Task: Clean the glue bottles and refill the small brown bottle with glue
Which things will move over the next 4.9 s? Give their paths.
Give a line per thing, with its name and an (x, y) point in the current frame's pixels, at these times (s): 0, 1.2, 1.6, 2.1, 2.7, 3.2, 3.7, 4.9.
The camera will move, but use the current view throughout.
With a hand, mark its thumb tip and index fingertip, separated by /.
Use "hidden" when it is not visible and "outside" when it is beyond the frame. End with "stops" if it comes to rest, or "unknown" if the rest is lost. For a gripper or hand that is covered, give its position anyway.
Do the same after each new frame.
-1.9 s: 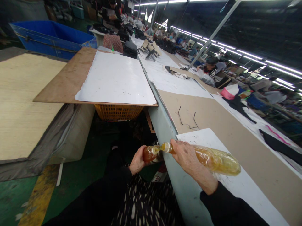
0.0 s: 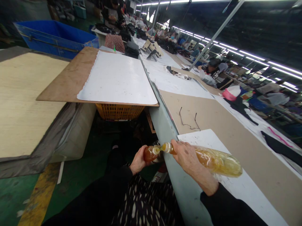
small brown glue bottle: (151, 154) (150, 155) (150, 154) (151, 154) (151, 154) (152, 154) hidden (163, 151)
large clear bottle of yellow glue: (206, 159) (206, 159) (206, 159) (206, 159) (206, 159) (206, 159) (207, 159) (224, 162)
right hand: (177, 151)/(172, 148) (178, 151)/(172, 148) (178, 151)/(172, 148) (178, 152)/(172, 148) (177, 151)/(172, 148) (179, 151)/(174, 148) (179, 150)/(176, 148) (194, 148)/(195, 149)

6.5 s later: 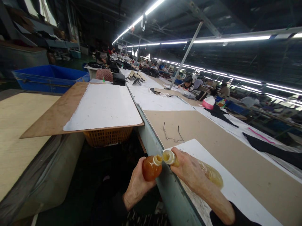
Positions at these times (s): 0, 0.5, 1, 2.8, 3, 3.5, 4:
small brown glue bottle: (151, 168) (151, 168) (149, 167) (146, 164) (148, 167) (166, 161) hidden
large clear bottle of yellow glue: (196, 169) (192, 167) (187, 167) (196, 176) (208, 158) (237, 159) (266, 175)
left hand: (155, 180)/(149, 160) (153, 178)/(148, 159) (150, 177)/(145, 159) (147, 174)/(142, 156) (152, 178)/(146, 158) (171, 175)/(164, 151) unknown
right hand: (175, 162)/(173, 162) (175, 162)/(172, 162) (168, 161)/(167, 161) (178, 162)/(179, 160) (200, 142)/(201, 139) (239, 137)/(240, 136) (276, 154)/(275, 156)

